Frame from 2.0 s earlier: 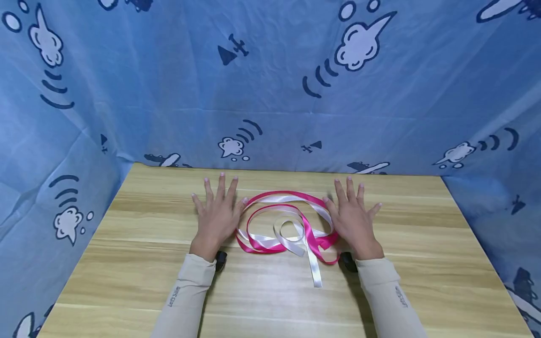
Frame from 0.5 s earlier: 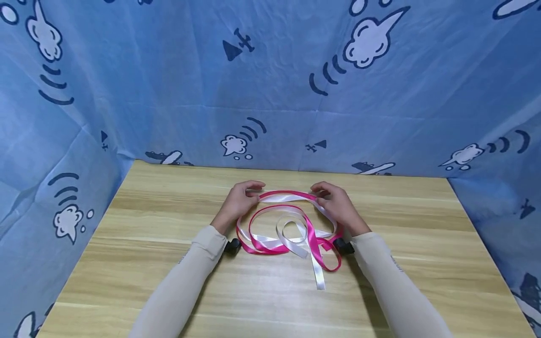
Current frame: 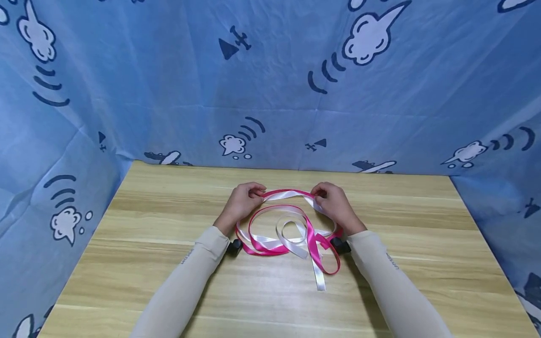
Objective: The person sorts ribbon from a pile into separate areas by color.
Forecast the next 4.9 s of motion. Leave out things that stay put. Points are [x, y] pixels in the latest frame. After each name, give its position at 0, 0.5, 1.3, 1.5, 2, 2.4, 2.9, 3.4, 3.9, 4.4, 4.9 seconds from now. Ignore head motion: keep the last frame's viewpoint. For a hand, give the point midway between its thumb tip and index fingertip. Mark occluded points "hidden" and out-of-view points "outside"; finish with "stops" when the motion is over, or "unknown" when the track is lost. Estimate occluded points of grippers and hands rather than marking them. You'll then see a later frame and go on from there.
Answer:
left hand: [274, 195] [271, 197] [271, 193] [271, 193] [266, 191] [257, 188] [243, 184] [229, 181] [209, 181] [192, 182] [173, 179]
right hand: [324, 196] [325, 196] [333, 191] [335, 190] [342, 189] [354, 186] [371, 183] [390, 183] [403, 183] [410, 184] [418, 185]

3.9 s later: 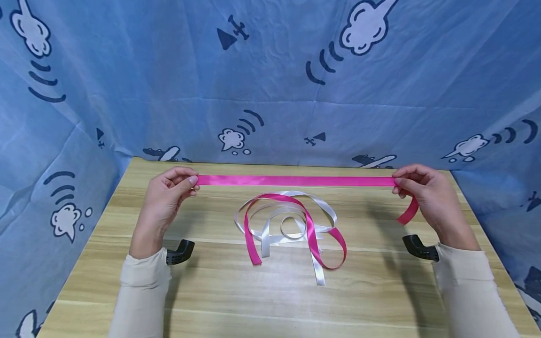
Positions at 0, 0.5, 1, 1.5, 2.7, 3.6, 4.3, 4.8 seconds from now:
left hand: [207, 176] [190, 177] [171, 174] [159, 172] [177, 168] [196, 164] [201, 165] [202, 165]
right hand: [403, 177] [410, 177] [418, 178] [427, 180] [419, 177] [401, 172] [394, 171] [393, 171]

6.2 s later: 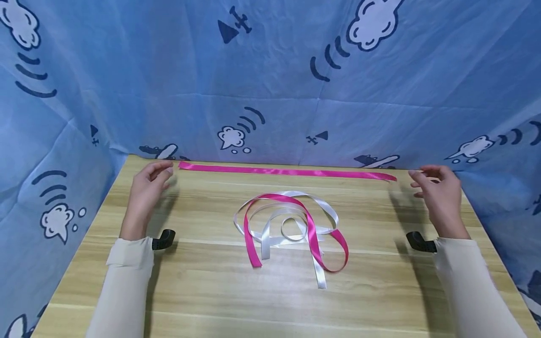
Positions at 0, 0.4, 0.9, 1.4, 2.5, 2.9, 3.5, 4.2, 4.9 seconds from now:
pink satin ribbon: [305, 209] [305, 209] [305, 209] [305, 209] [305, 209] [305, 209] [295, 202] stops
left hand: [180, 164] [189, 173] [207, 184] [228, 190] [272, 194] [275, 194] [274, 198] stops
right hand: [423, 169] [426, 175] [409, 188] [377, 196] [322, 198] [311, 196] [304, 200] [306, 203] [309, 202]

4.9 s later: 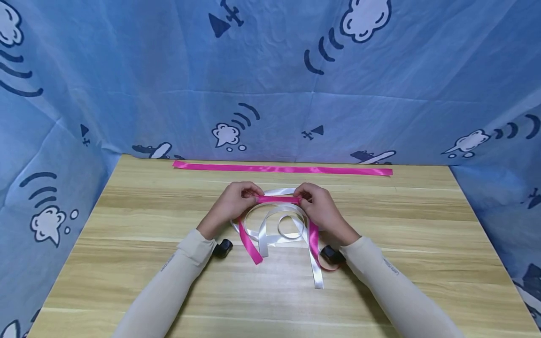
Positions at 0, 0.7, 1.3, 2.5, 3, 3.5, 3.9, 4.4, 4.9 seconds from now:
pink satin ribbon: [293, 200] [296, 195] [297, 192] [297, 190] [294, 189] [291, 187] [289, 187] [284, 187] [282, 188]
left hand: [271, 198] [269, 194] [258, 191] [230, 188] [217, 185] [201, 184] [191, 184] [174, 181] [162, 181]
right hand: [306, 198] [314, 192] [332, 188] [358, 184] [369, 184] [382, 182] [390, 183] [399, 184] [413, 185]

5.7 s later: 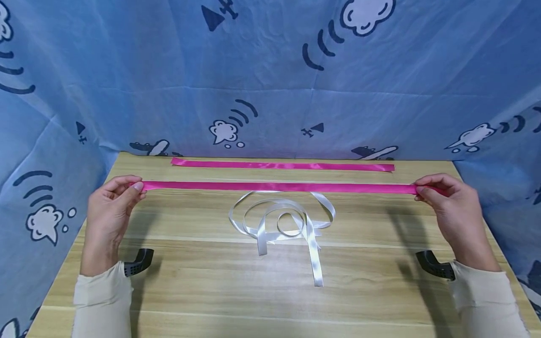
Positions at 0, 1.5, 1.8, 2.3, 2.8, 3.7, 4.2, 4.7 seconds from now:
pink satin ribbon: [279, 187] [281, 171] [281, 170] [281, 170] [282, 171] [283, 171] [283, 172] [288, 172]
left hand: [153, 180] [170, 168] [177, 165] [185, 166] [190, 167] [192, 166] [190, 165] [178, 165]
right hand: [424, 184] [408, 171] [401, 171] [394, 170] [393, 170] [393, 171] [395, 170] [413, 171]

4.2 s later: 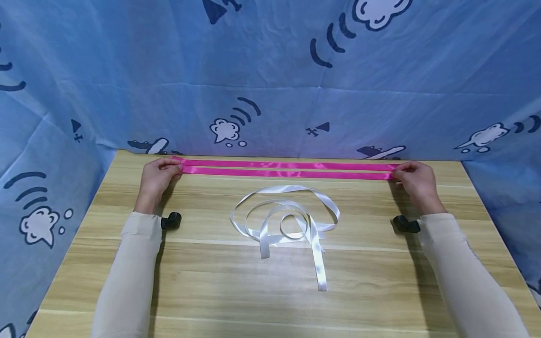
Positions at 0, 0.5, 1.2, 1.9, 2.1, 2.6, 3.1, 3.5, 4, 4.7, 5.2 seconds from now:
white satin ribbon: [259, 191] [259, 191] [259, 191] [259, 191] [259, 191] [259, 191] [300, 186] [301, 190] [301, 191] [298, 188] [288, 185]
left hand: [191, 164] [178, 164] [192, 160] [242, 174] [259, 178] [296, 183] [306, 187] [304, 190] [303, 189] [300, 186] [285, 182]
right hand: [401, 171] [421, 172] [412, 164] [372, 174] [364, 179] [342, 186] [329, 191] [327, 192] [330, 192] [341, 187] [362, 182]

